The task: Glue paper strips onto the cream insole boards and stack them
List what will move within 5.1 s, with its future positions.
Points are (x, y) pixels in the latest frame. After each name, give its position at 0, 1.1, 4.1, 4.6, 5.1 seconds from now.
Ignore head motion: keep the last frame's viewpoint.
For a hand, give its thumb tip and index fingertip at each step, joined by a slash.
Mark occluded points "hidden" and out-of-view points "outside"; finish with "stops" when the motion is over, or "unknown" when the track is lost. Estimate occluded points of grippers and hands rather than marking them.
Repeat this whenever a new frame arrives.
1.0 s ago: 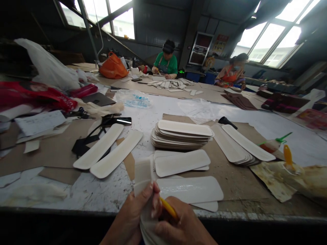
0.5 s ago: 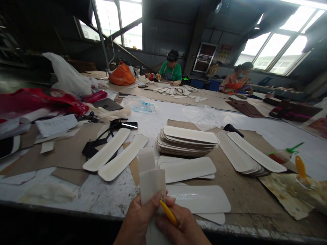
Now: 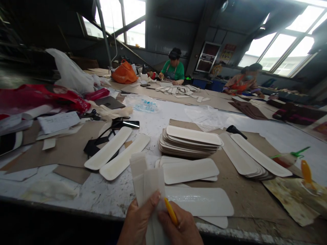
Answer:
yellow-handled glue brush: (172, 212) (196, 192) (261, 220) (244, 157) (249, 159)
bundle of paper strips: (150, 201) (127, 223) (135, 201) hidden hidden
cream insole board: (198, 202) (198, 202) (199, 204) (200, 138) (196, 134)
translucent paper strip: (156, 197) (200, 210) (199, 204) (200, 138) (196, 134)
left hand: (160, 191)/(160, 191) (157, 220)/(162, 216) (149, 197)/(151, 199) unknown
right hand: (160, 210)/(163, 221) (183, 191)/(188, 202) (238, 201)/(248, 219) (230, 143)/(237, 154) (235, 144)/(230, 156)

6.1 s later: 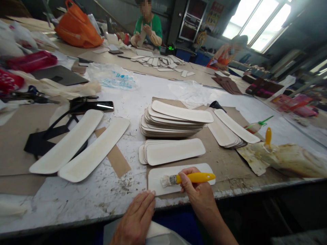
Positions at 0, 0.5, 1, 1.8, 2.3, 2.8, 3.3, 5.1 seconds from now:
yellow-handled glue brush: (188, 178) (226, 175) (213, 194) (193, 193) (198, 190) (221, 186) (171, 173) (204, 172)
bundle of paper strips: (156, 235) (151, 211) (146, 189) (152, 184) (149, 185) (156, 207) (164, 229) hidden
translucent paper strip: hidden hidden hidden (170, 183) (175, 183) (207, 197) (182, 188) (174, 181)
right hand: (181, 171)/(181, 177) (219, 168)/(220, 173) (202, 190)/(200, 203) (178, 183)/(175, 192) (183, 179)/(179, 189) (201, 182)/(200, 189) (167, 184)/(176, 183) (210, 173)/(207, 172)

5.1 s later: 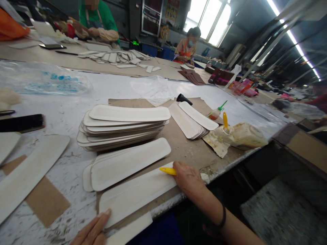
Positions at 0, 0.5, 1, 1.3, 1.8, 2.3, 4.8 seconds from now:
yellow-handled glue brush: (173, 172) (184, 167) (199, 182) (199, 187) (207, 189) (211, 188) (161, 179)
bundle of paper strips: hidden hidden (49, 237) (54, 232) (75, 220) (76, 220) hidden
cream insole board: (141, 193) (141, 193) (147, 196) (149, 196) (153, 199) (155, 200) (131, 210)
translucent paper strip: (141, 194) (143, 191) (149, 195) (148, 199) (152, 202) (155, 203) (131, 212)
right hand: (178, 171)/(175, 171) (180, 168)/(182, 170) (183, 177)/(189, 183) (184, 181)/(188, 186) (191, 181)/(191, 188) (196, 182)/(193, 188) (161, 172)/(159, 176)

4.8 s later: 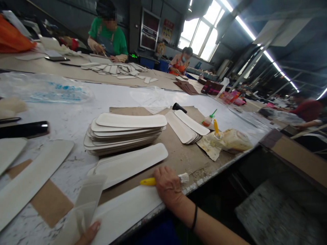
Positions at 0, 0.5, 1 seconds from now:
yellow-handled glue brush: (158, 181) (184, 172) (174, 183)
cream insole board: (130, 211) (134, 208) (138, 205)
translucent paper strip: (130, 212) (134, 210) (138, 207)
right hand: (159, 174)/(156, 178) (186, 173)/(180, 172) (178, 183)/(172, 181)

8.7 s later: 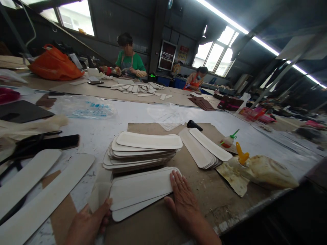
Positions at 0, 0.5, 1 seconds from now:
translucent paper strip: (145, 189) (146, 187) (148, 194)
right hand: (166, 196)/(171, 175) (185, 180)/(181, 174) (181, 193)/(180, 192)

